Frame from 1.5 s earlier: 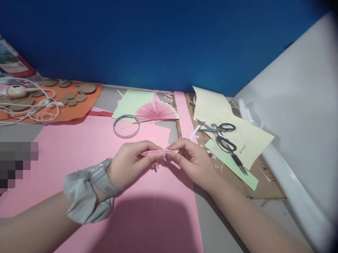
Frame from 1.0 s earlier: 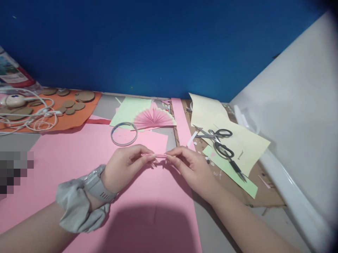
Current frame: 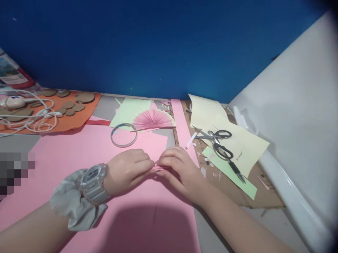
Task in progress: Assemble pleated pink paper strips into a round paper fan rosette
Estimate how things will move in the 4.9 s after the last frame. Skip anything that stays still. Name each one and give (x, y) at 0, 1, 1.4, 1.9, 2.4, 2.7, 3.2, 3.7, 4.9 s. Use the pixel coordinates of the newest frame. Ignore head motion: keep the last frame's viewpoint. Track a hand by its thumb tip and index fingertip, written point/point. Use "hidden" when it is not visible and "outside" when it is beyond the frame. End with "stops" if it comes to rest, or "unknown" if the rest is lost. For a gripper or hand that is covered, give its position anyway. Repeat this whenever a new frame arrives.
small pink pleated paper fan: (157, 167) (158, 158) (156, 155) (157, 154) (205, 136) (202, 133) stops
thin roll of tape: (124, 135) (124, 135) (124, 135) (124, 135) (124, 135) (133, 134) (156, 152) (154, 149) (136, 137)
left hand: (154, 171)/(154, 171) (148, 160)/(150, 165) (146, 154)/(145, 165) (146, 155)/(139, 165) (136, 142)/(130, 134) (141, 147)/(143, 146) (155, 172)/(160, 170) (157, 170)/(159, 168) (144, 153)/(149, 153)
right hand: (161, 172)/(158, 167) (169, 159)/(167, 159) (169, 155)/(168, 157) (173, 153)/(172, 154) (202, 134)/(232, 114) (181, 151)/(176, 146) (166, 170)/(174, 161) (168, 162)/(170, 167) (180, 152)/(178, 144)

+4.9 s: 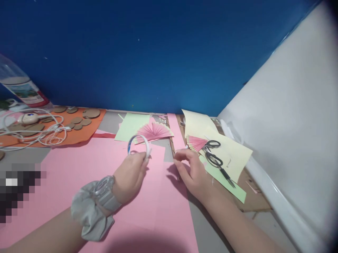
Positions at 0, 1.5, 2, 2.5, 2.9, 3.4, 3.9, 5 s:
large pink pleated paper fan: (154, 131) (154, 131) (154, 131) (154, 131) (145, 177) stops
thin roll of tape: (139, 148) (126, 141) (134, 146) (145, 149) (139, 155) (139, 154) stops
left hand: (146, 162)/(150, 162) (135, 149)/(140, 144) (145, 158)/(147, 151) (151, 165)/(150, 164) (146, 167)/(144, 169) (144, 165)/(140, 168) (142, 167)/(133, 171) (139, 165)/(131, 170)
right hand: (177, 160)/(175, 153) (168, 175)/(164, 177) (155, 157)/(150, 143) (167, 163)/(168, 168) (167, 169)/(169, 176) (169, 168)/(171, 174) (168, 168)/(169, 173) (166, 169)/(167, 174)

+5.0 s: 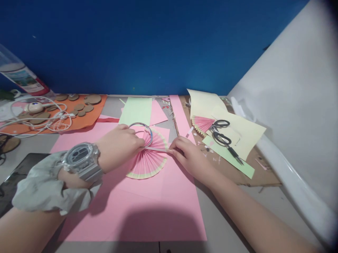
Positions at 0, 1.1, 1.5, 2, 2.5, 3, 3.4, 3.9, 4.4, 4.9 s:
small pink pleated paper fan: (202, 124) (202, 124) (202, 124) (202, 124) (202, 124) (210, 117) (151, 115) stops
thin roll of tape: (140, 135) (137, 134) (135, 124) (136, 124) (131, 123) (131, 122) (131, 121) (116, 113) (116, 114) (129, 118)
black-handled scissors: (215, 130) (215, 130) (215, 130) (215, 130) (215, 130) (245, 115) (214, 105) (164, 121) (168, 114) (186, 134)
left hand: (143, 145)/(136, 151) (140, 145)/(134, 149) (144, 136)/(142, 141) (143, 140)/(147, 141) (138, 139)/(141, 141) (139, 137)/(141, 140) (139, 136)/(140, 137) (123, 119)/(122, 123) (124, 119)/(125, 123) (138, 130)/(139, 132)
right hand: (170, 149)/(172, 153) (170, 150)/(171, 154) (177, 153)/(171, 153) (162, 194)/(158, 189) (230, 122)/(221, 117) (262, 106)/(262, 109) (220, 113)/(217, 106) (164, 123)/(166, 120) (165, 113)/(168, 111) (183, 137)/(177, 126)

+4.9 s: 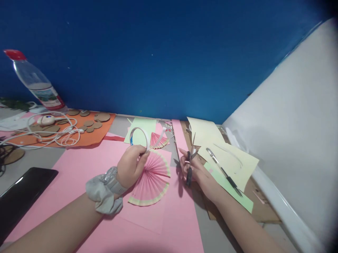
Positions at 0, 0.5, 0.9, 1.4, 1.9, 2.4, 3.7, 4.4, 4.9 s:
thin roll of tape: (139, 141) (140, 141) (144, 144) (148, 144) (156, 153) stops
black-handled scissors: (190, 161) (185, 157) (188, 165) (179, 166) (174, 166) (172, 168) (168, 165) stops
cut strip of white tape: hidden hidden hidden hidden hidden hidden (172, 147) (169, 148) (165, 152)
left hand: (146, 153)/(146, 155) (146, 154)/(147, 155) (147, 153)/(150, 153) (150, 157)/(157, 156) (158, 169)/(161, 166) (157, 169)/(159, 163) (158, 168)/(158, 175) (157, 165)/(157, 171) (156, 164)/(156, 169)
right hand: (186, 164)/(180, 152) (182, 166)/(178, 153) (184, 166)/(176, 156) (183, 179)/(186, 173) (179, 179)/(183, 172) (176, 180)/(179, 173) (174, 175)/(179, 170) (174, 174)/(180, 173) (175, 173)/(180, 173)

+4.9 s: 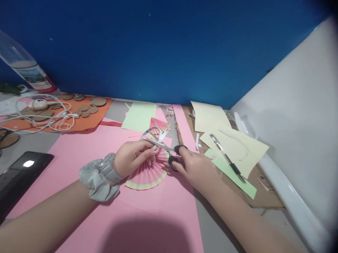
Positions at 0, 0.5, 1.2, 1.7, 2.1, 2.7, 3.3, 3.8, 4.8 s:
large pink pleated paper fan: (151, 169) (151, 169) (151, 169) (151, 169) (151, 169) (151, 169) (151, 169) (151, 169) (160, 157)
thin roll of tape: (152, 138) (148, 134) (144, 132) (142, 131) (141, 136) (141, 133) (122, 129) stops
black-handled scissors: (169, 150) (174, 149) (221, 133) (219, 134) stops
cut strip of white tape: (163, 136) (156, 137) hidden hidden (159, 144) (187, 112) (183, 148) (168, 156) (169, 171)
left hand: (153, 150)/(154, 154) (151, 146)/(153, 146) (149, 143)/(151, 141) (148, 145)/(150, 144) (152, 149)/(152, 146) (151, 147)/(151, 144) (131, 130)/(130, 134) (156, 141)/(156, 159) (174, 176)/(157, 181)
right hand: (174, 159)/(180, 159) (178, 157)/(181, 154) (229, 140)/(232, 144) (222, 129)/(222, 130) (158, 147)/(162, 148) (193, 124)/(194, 129) (187, 158)/(185, 159) (192, 163)/(182, 154) (173, 170)/(172, 178)

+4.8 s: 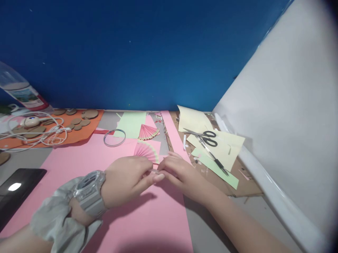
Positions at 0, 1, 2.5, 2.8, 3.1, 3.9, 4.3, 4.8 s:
large pink pleated paper fan: (147, 159) (147, 168) (154, 160) (153, 165) (154, 174) (149, 185) stops
cut strip of white tape: (157, 171) (152, 166) hidden hidden (160, 164) (161, 174) (160, 179) (161, 180)
left hand: (161, 175)/(147, 181) (140, 153)/(136, 163) (151, 157)/(155, 159) (152, 157)/(158, 166) (158, 173)/(159, 174) (156, 184)/(160, 189) (156, 182)/(154, 191) (158, 180)/(159, 190)
right hand: (160, 170)/(160, 177) (158, 171)/(158, 175) (160, 174)/(159, 165) (167, 165)/(160, 167) (167, 164)/(165, 169) (165, 170)/(167, 179) (165, 179)/(167, 187) (164, 179)/(168, 186)

